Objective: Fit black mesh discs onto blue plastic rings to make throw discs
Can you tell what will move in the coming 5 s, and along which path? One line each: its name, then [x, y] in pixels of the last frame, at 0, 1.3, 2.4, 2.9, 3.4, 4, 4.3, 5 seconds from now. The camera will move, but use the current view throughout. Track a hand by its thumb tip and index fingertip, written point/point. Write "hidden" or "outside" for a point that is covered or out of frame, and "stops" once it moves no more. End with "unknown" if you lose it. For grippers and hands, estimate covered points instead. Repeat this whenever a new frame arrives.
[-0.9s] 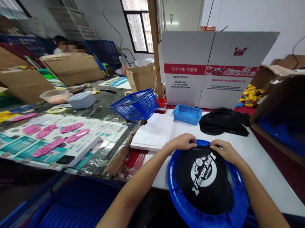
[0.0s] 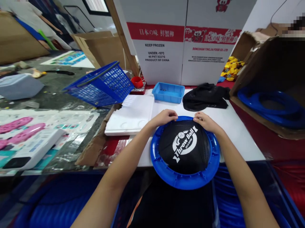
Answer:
left hand: [179, 118]/[177, 120] [178, 119]/[179, 119] [180, 119]/[180, 120] [184, 119]/[185, 120] [185, 119]/[184, 119] [182, 119]/[184, 119] [183, 118]/[183, 119] [186, 122]/[186, 122]
right hand: [194, 118]/[194, 121] [193, 120]/[195, 122] [193, 119]/[195, 122] [189, 120]/[189, 122] [189, 119]/[189, 121] [189, 119]/[189, 122] [189, 119]/[189, 122] [190, 119]/[189, 119]

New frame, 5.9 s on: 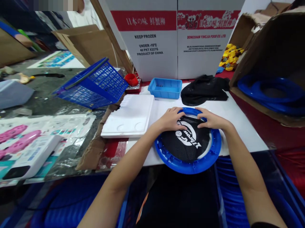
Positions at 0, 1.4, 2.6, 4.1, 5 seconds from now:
blue plastic ring with black Throw Ball mesh: [188, 139] [193, 139] [195, 140] [191, 144] [188, 147]
left hand: [186, 127]/[186, 116] [178, 113]/[179, 112] [179, 113]/[180, 114] [181, 115]/[180, 111] [184, 115]/[184, 111]
right hand: [197, 128]/[199, 123] [204, 114]/[205, 116] [203, 113]/[202, 115] [196, 113]/[194, 114] [188, 114]/[187, 117]

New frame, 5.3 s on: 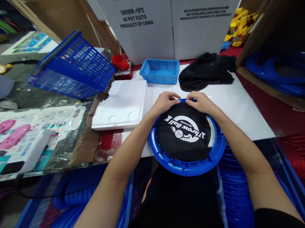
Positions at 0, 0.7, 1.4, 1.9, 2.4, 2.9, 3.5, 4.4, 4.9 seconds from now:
blue plastic ring with black Throw Ball mesh: [187, 136] [187, 136] [187, 137] [187, 138] [188, 132] [195, 114] [194, 120] [187, 120] [185, 119]
left hand: [181, 102]/[181, 99] [180, 102]/[180, 101] [178, 102]/[180, 104] [181, 106]/[181, 107] [178, 103]/[177, 103] [177, 105]/[174, 103] [184, 104]/[177, 102] [186, 118]/[185, 111] [182, 110]/[182, 108]
right hand: [186, 101]/[186, 104] [188, 102]/[187, 104] [188, 102]/[187, 104] [188, 103]/[187, 105] [196, 102]/[196, 101] [200, 110]/[200, 101] [198, 107]/[198, 106] unknown

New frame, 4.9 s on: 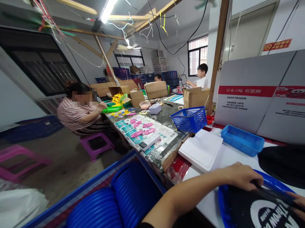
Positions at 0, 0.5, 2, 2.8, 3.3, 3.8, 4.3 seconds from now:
blue plastic ring with black Throw Ball mesh: [262, 208] [263, 213] [260, 224] [263, 223] [263, 223] [265, 223] outside
left hand: [260, 191]/[260, 188] [261, 186]/[255, 180] [254, 197]/[245, 181] [254, 171]/[252, 173] [255, 170]/[253, 171] [259, 171]/[257, 172] [261, 179]/[259, 180]

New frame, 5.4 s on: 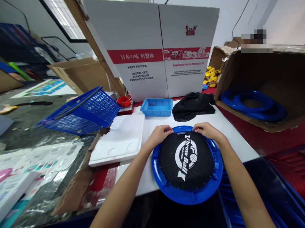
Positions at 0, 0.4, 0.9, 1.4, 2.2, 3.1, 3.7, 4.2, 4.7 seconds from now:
left hand: [173, 131]/[173, 132] [178, 137]/[178, 134] [180, 141]/[178, 138] [176, 134]/[177, 134] [177, 131]/[176, 132] [177, 129]/[177, 131] [177, 129]/[177, 131] [176, 129]/[177, 131] [182, 135]/[182, 135]
right hand: [196, 130]/[193, 132] [197, 130]/[192, 132] [188, 139]/[186, 136] [188, 138]/[187, 135] [190, 128]/[188, 130] [189, 128]/[188, 129] stops

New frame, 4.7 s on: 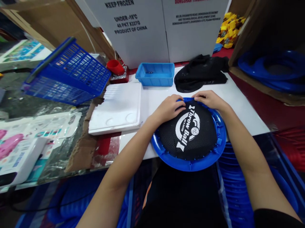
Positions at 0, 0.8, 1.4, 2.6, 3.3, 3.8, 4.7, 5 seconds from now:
left hand: [185, 107]/[185, 107] [183, 110]/[195, 107] [184, 112]/[196, 105] [182, 112]/[194, 103] [182, 108]/[183, 104] [180, 105]/[182, 105] [177, 107]/[178, 107] [177, 106]/[180, 105]
right hand: [195, 99]/[191, 99] [193, 100]/[190, 102] [191, 100]/[190, 103] [191, 99]/[190, 101] [192, 105]/[190, 104] [193, 105]/[192, 107] [182, 103]/[185, 106] [183, 101]/[185, 105]

